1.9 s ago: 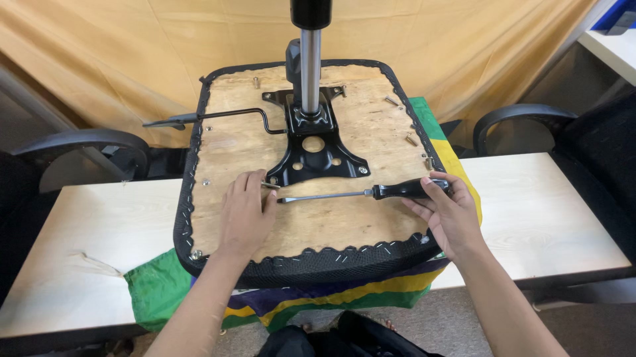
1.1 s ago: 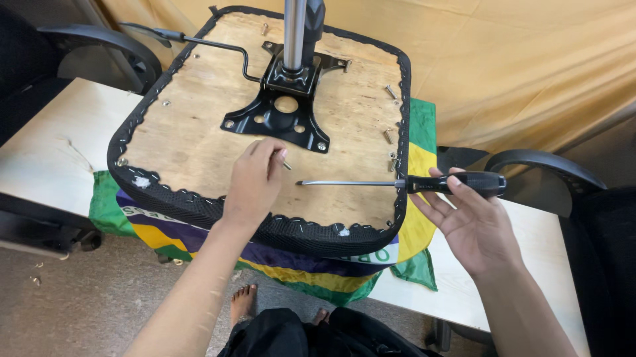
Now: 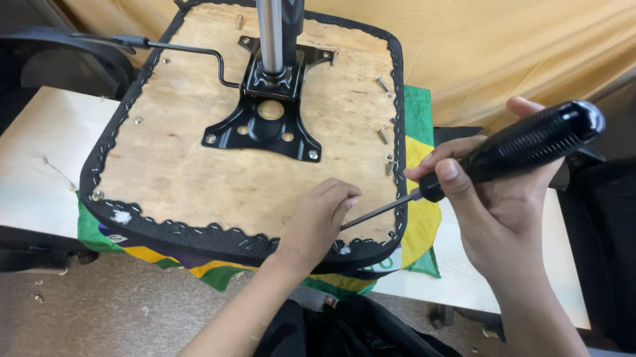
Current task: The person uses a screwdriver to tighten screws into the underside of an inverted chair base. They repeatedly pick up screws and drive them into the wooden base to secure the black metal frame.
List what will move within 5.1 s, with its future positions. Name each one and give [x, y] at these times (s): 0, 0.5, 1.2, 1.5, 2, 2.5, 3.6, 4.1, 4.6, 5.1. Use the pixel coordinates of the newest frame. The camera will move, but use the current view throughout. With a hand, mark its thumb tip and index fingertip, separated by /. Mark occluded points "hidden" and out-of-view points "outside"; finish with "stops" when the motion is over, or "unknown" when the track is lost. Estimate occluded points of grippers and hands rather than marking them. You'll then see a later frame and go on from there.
black-handled screwdriver: [425, 190] [422, 191] [508, 166] [503, 167] [502, 166] [488, 159] [518, 161] [522, 160] [542, 150] [520, 154]
long silver bolt: hidden hidden [393, 200] [391, 206] [396, 214] [394, 215] [398, 219] [397, 220] [401, 210] [253, 153]
left hand: [354, 199]/[356, 193] [362, 209]/[372, 198] [384, 206]/[389, 197] [385, 212]/[392, 204] [386, 220]/[396, 210] [394, 226]/[394, 219] [396, 227]/[384, 218] [391, 225]/[384, 220] [397, 219]/[396, 205] [251, 160]/[247, 138]
right hand: [446, 156]/[508, 96] [431, 170]/[432, 152] [537, 148]/[529, 135] [530, 147]/[525, 144] [532, 148]/[524, 145] [492, 149]/[488, 133] [548, 143]/[520, 132] [552, 141]/[526, 129] [581, 135]/[539, 123] [558, 131]/[535, 127]

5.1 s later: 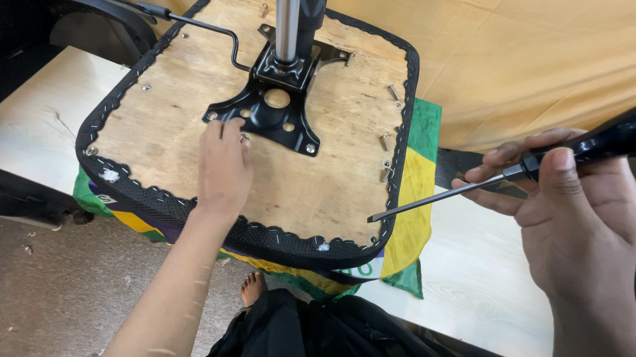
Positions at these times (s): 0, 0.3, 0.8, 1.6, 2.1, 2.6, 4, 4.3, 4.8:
black-handled screwdriver: [517, 172] [513, 172] [532, 176] [533, 183] [530, 190] [530, 188] [520, 180] [518, 172] [488, 181]
long silver bolt: [242, 137] [228, 125] [225, 136] stops
short silver bolt: [385, 175] [385, 175] [377, 191] [365, 221] [371, 227] stops
left hand: [243, 145]/[242, 122] [246, 146]/[243, 121] [389, 177]/[384, 158] [355, 224]/[367, 214] [367, 230]/[375, 219] [369, 240]/[369, 231] [370, 245]/[369, 225] [371, 239]/[368, 218] [371, 238]/[367, 219]
right hand: [561, 150]/[537, 144] [550, 148]/[530, 142] [573, 154]/[551, 146] [578, 167]/[551, 158] [570, 174]/[541, 165] [567, 174]/[550, 158] [558, 160]/[541, 149] [559, 146]/[530, 134] [514, 165]/[503, 151]

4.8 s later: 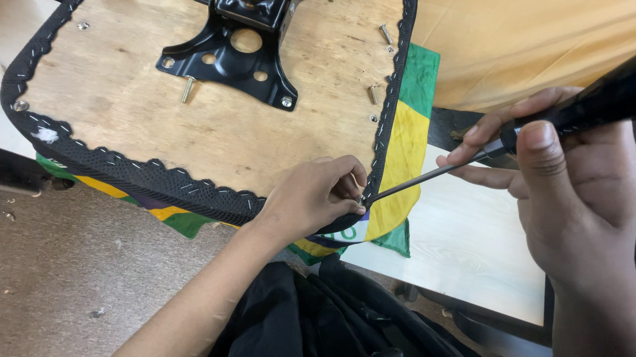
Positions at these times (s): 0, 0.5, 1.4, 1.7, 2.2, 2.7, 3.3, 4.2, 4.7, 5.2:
black-handled screwdriver: [499, 146] [486, 149] [451, 150] [450, 170] [432, 157] [404, 159] [419, 150] [414, 152] [420, 150] [414, 150]
left hand: [359, 209]/[356, 189] [359, 208]/[357, 192] [366, 223]/[355, 205] [364, 218]/[355, 205] [360, 218]/[356, 210] [366, 227]/[360, 211] [360, 219]/[359, 212] [360, 219]/[357, 211] [367, 222]/[358, 206] [365, 217]/[361, 211]
right hand: [536, 125]/[520, 109] [516, 129]/[507, 110] [426, 165]/[450, 132] [406, 170]/[416, 159] [415, 176]/[415, 150] [391, 180]/[382, 163] [390, 170]/[395, 145] [388, 176]/[384, 167] [386, 176]/[393, 172] [380, 173]/[377, 167]

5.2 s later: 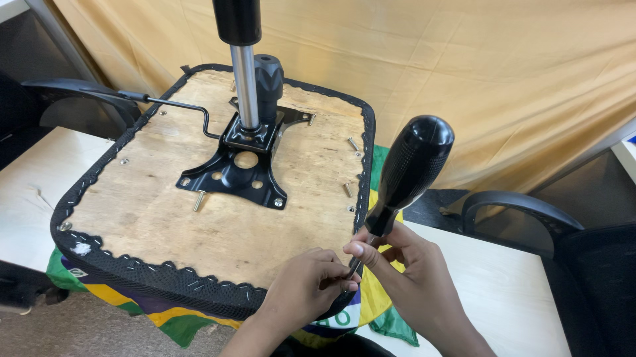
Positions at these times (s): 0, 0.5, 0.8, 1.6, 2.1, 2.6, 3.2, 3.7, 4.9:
black-handled screwdriver: [378, 225] [383, 221] [383, 224] [357, 229] [377, 220] [386, 224] [380, 215] [384, 212] [367, 218]
right hand: [353, 248]/[352, 242] [369, 251]/[363, 238] [359, 254]/[365, 239] [358, 253]/[339, 247] [366, 248]/[362, 240] [359, 252]/[369, 237] [362, 242]/[350, 230] [362, 244]/[363, 243] [358, 246]/[349, 241]

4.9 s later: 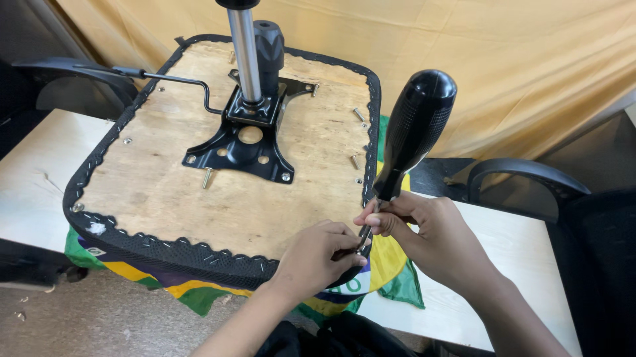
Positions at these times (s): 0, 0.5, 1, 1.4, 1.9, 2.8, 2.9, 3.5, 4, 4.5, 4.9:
black-handled screwdriver: [385, 190] [400, 182] [408, 177] [420, 185] [400, 182] [392, 185] [390, 186] [384, 189] [393, 178] [405, 177] [415, 187]
left hand: [365, 263]/[360, 250] [354, 265]/[354, 251] [367, 268]/[360, 247] [364, 264]/[354, 251] [362, 257]/[359, 246] [356, 256]/[360, 248] [358, 257]/[361, 249] [359, 253]/[355, 245] [360, 258]/[358, 249] [354, 264]/[354, 252] [356, 272]/[352, 247]
right hand: [376, 218]/[366, 214] [378, 215]/[373, 214] [393, 214]/[383, 215] [391, 218]/[393, 214] [374, 221]/[379, 218] [379, 208]/[375, 199] [379, 208]/[374, 201] [366, 213]/[371, 194] [389, 173]/[378, 154] [391, 176]/[401, 157] [384, 186]/[420, 168]

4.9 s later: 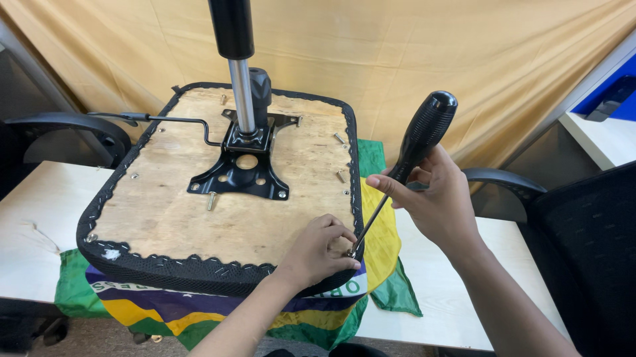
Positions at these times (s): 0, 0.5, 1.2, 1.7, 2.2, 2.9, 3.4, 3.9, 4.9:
black-handled screwdriver: [396, 178] [393, 177] [380, 179] [369, 186] [377, 184] stops
right hand: [372, 181]/[398, 164] [382, 167]/[397, 165] [360, 188]/[369, 165] [370, 181]/[359, 177] [364, 192]/[371, 161] [376, 187]/[373, 172] [364, 183]/[359, 176] [367, 194]/[370, 166] [373, 188]/[375, 165]

